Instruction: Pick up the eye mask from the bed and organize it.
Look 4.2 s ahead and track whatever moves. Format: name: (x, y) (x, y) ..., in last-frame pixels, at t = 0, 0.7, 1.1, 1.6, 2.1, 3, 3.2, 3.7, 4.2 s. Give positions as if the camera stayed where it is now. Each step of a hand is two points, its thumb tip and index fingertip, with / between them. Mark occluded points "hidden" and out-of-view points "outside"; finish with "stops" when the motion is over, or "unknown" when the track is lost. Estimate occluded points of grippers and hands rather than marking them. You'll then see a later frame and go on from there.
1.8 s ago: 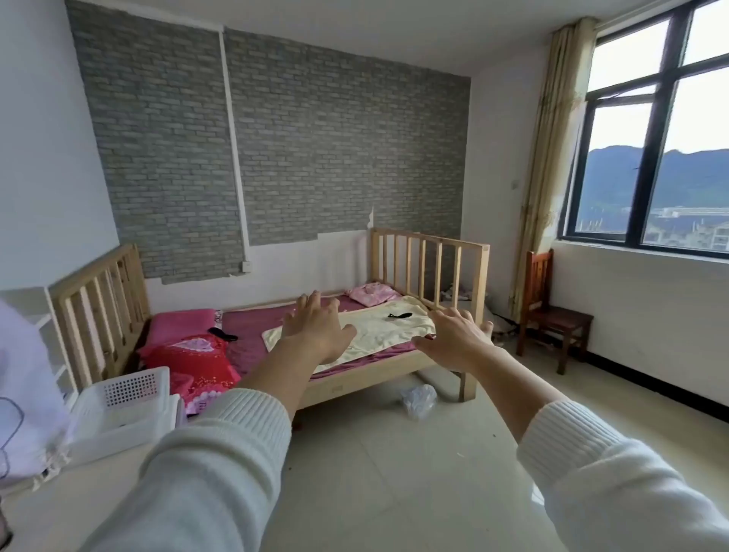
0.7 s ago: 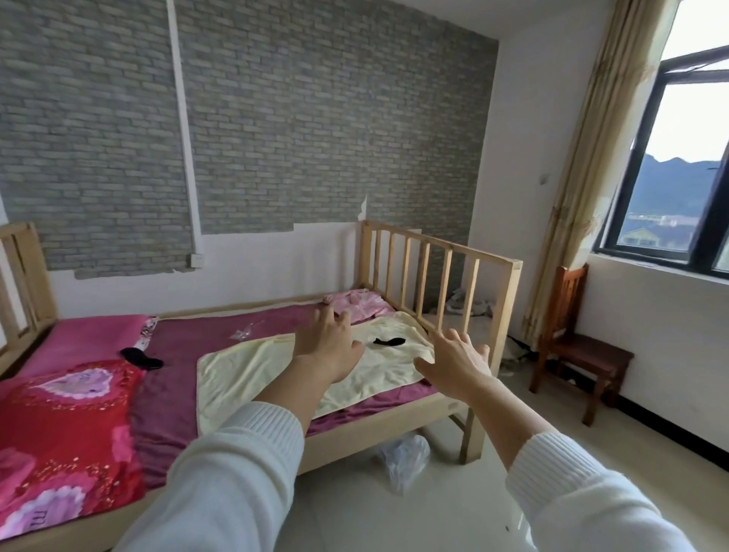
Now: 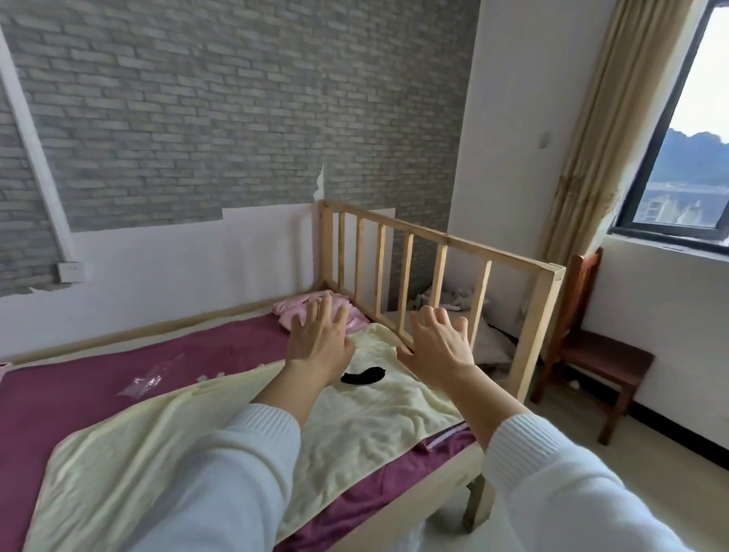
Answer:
pink and black eye mask: (363, 377) (363, 377) (363, 377) (365, 375) (354, 329) (348, 338) (341, 330) (305, 337) (255, 337)
left hand: (346, 335)/(342, 303) (356, 338)/(349, 332) (351, 375)/(342, 371) (354, 374)/(349, 372) (360, 321)/(359, 325) (341, 334)/(342, 333) (328, 333)/(332, 335) (295, 336)/(286, 339) (242, 336)/(238, 338)
right hand: (395, 346)/(410, 319) (380, 340)/(385, 330) (378, 369)/(384, 364) (378, 364)/(379, 370) (368, 316)/(360, 324) (365, 311)/(374, 313) (367, 317)/(385, 322) (328, 293)/(324, 297) (270, 339)/(266, 342)

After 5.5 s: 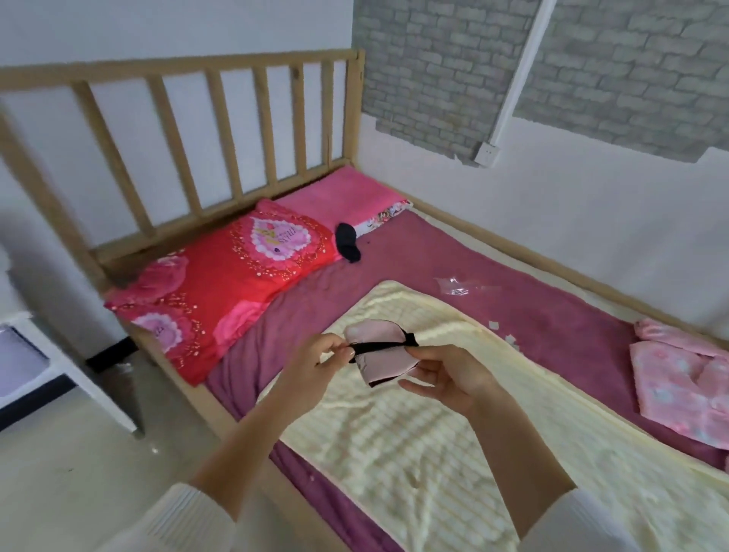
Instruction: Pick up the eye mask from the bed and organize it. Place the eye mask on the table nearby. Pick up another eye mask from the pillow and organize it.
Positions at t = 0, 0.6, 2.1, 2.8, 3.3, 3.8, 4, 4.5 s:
pink and black eye mask: (380, 352) outside outside stops
purple and black eye mask: (347, 242) (347, 242) (347, 242) (347, 242) (347, 242) (347, 242) (345, 233) (311, 215)
left hand: (350, 352)/(352, 362) outside outside (253, 241)/(259, 229) (303, 244)/(308, 232) (302, 262)/(307, 247) (304, 259)/(309, 247) (302, 206)/(304, 209)
right hand: (407, 357)/(402, 355) outside outside (290, 248)/(288, 249) (337, 246)/(343, 248) (352, 262)/(357, 250) (349, 245)/(345, 248) (320, 225)/(323, 231)

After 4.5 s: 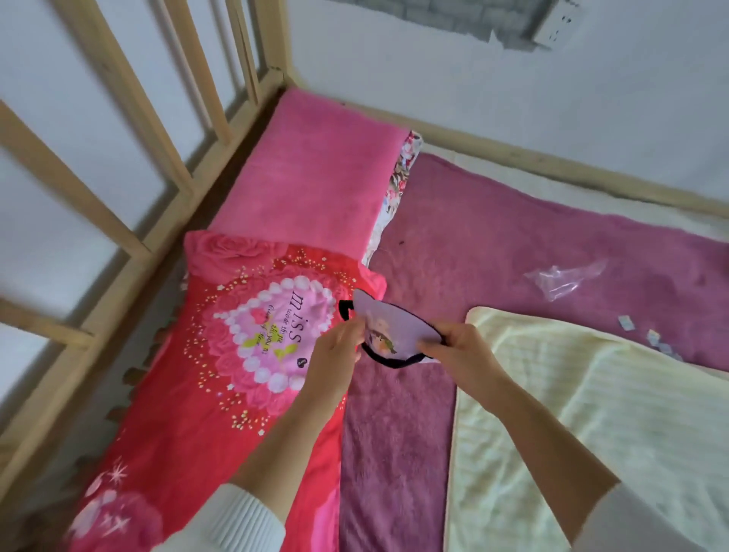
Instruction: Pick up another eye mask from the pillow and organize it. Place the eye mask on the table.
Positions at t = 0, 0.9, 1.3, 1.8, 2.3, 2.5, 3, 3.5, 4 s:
purple and black eye mask: (392, 331) outside outside hidden hidden hidden hidden hidden hidden
left hand: (364, 321)/(376, 330) outside outside unknown
right hand: (423, 348)/(424, 347) outside outside unknown

